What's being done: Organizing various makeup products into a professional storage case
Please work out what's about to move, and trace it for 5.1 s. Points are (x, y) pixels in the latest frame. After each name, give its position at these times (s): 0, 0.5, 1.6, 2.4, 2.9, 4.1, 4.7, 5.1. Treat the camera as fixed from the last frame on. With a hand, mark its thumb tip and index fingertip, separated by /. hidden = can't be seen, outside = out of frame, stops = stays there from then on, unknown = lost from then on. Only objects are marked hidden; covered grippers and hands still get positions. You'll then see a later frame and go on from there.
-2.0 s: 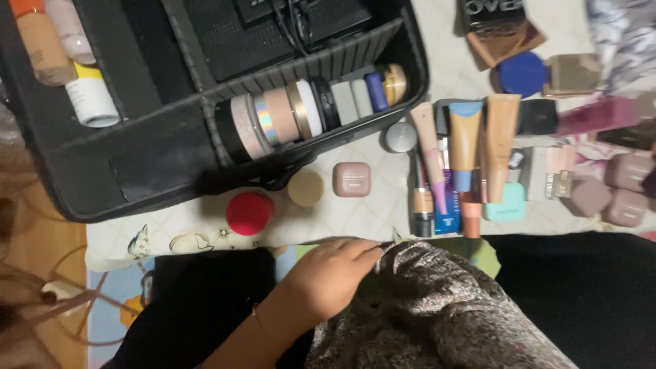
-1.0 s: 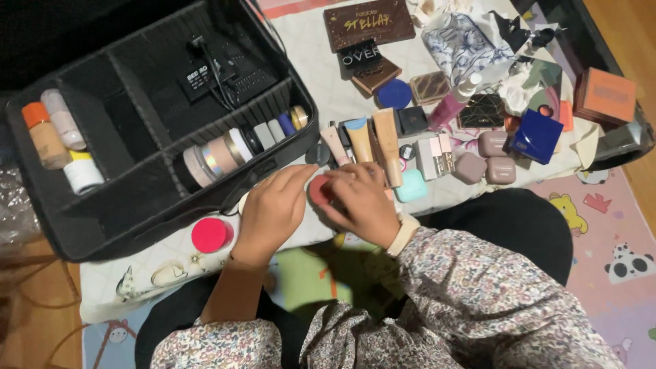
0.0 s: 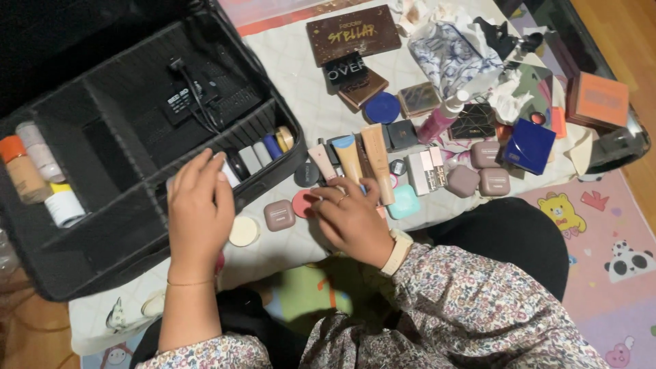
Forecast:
small gold jar: (285, 138) (285, 144) hidden (291, 150) (289, 151) hidden (276, 152) (276, 152)
left hand: (222, 177)/(226, 156) (180, 188)/(199, 169) (198, 196)/(216, 175) (237, 179)/(240, 162) (239, 183)/(253, 163) (272, 169)/(268, 156) (269, 167)/(267, 150) (270, 165)/(268, 149)
right hand: (319, 215)/(314, 209) (290, 143)/(279, 138) (262, 160)/(238, 158) (288, 153)/(284, 145) (283, 151)/(270, 138) (284, 150)/(278, 144) (353, 160)/(342, 155) (361, 170)/(355, 164)

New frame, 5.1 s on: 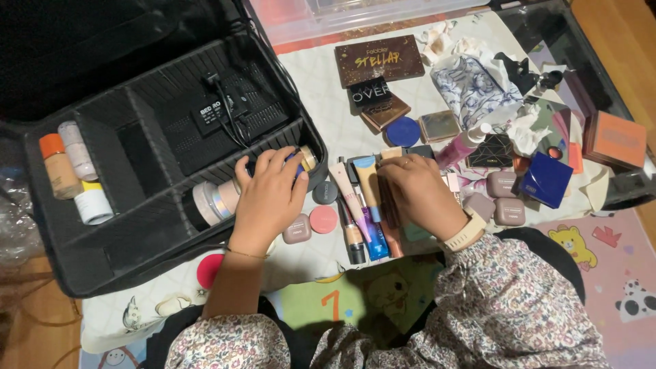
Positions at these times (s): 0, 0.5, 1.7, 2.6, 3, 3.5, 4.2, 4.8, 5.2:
round jar with blue lid: (403, 132) (398, 128) (339, 129) (317, 199) (314, 257) (309, 224) stops
left hand: (303, 173)/(302, 157) (300, 177)/(302, 153) (282, 188)/(282, 169) (281, 193)/(271, 159) (265, 195)/(256, 167) (265, 198)/(255, 168) (265, 196)/(256, 172) (262, 198)/(252, 172) (260, 200)/(251, 171)
right hand: (388, 184)/(382, 177) (387, 140)/(410, 120) (341, 125)/(321, 109) (310, 228)/(308, 183) (318, 279)/(296, 238) (305, 245)/(296, 211) (277, 197)/(275, 173) (279, 193)/(273, 170) (272, 190)/(271, 165)

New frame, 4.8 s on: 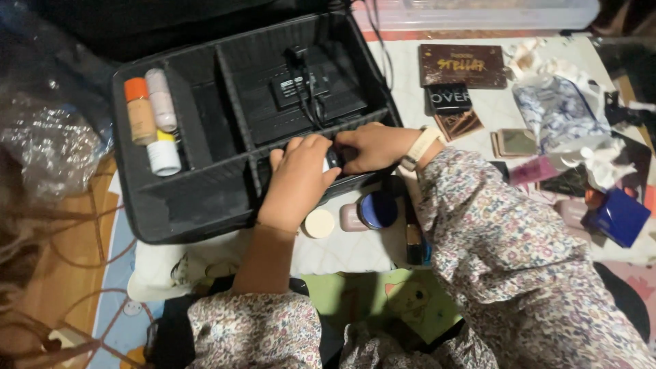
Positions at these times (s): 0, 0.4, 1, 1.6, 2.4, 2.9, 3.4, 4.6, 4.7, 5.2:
left hand: (335, 174)/(329, 147) (333, 175)/(329, 146) (333, 174)/(331, 146) (336, 173)/(335, 145) (334, 174)/(334, 147) (336, 164)/(335, 146) (338, 161)/(336, 145) (334, 163)/(333, 148) (332, 163)/(332, 145) (330, 169)/(333, 148)
right hand: (347, 173)/(341, 150) (337, 169)/(338, 145) (345, 168)/(344, 147) (340, 160)/(337, 142) (341, 159)/(339, 150) (341, 155)/(338, 148) (354, 140)/(353, 144) (383, 232)/(383, 194) (379, 240)/(378, 189) (377, 238)/(377, 187)

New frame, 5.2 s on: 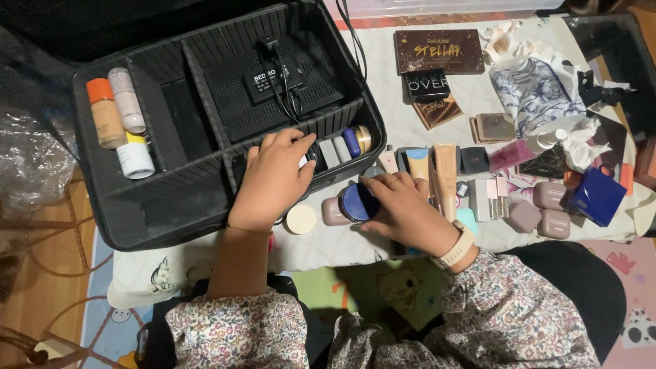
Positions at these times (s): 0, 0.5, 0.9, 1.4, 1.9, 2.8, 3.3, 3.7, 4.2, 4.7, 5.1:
left hand: (311, 162)/(313, 139) (289, 152)/(306, 144) (302, 158)/(328, 143) (307, 165)/(322, 146) (308, 153)/(324, 148) (320, 160)/(341, 136) (395, 208)/(416, 196) (439, 229)/(471, 208) (450, 220)/(472, 206) (455, 222)/(475, 201) (455, 235)/(468, 198)
right hand: (364, 230)/(361, 178) (384, 150)/(378, 140) (376, 144)/(361, 135) (376, 144)/(366, 142) (354, 146)/(343, 133) (406, 158)/(381, 143) (493, 196)/(473, 188) (506, 217)/(494, 198) (472, 235)/(472, 197) (467, 236)/(474, 198) (464, 237)/(470, 199)

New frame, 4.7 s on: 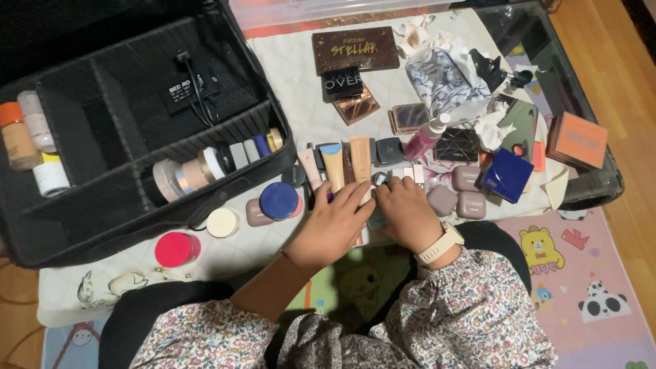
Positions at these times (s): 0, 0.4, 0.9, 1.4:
left hand: (361, 221)/(374, 199) (362, 233)/(368, 197) (360, 238)/(367, 201) (355, 225)/(353, 186)
right hand: (385, 232)/(386, 195) (383, 234)/(384, 196) (376, 227)/(385, 195) (358, 183)/(368, 175)

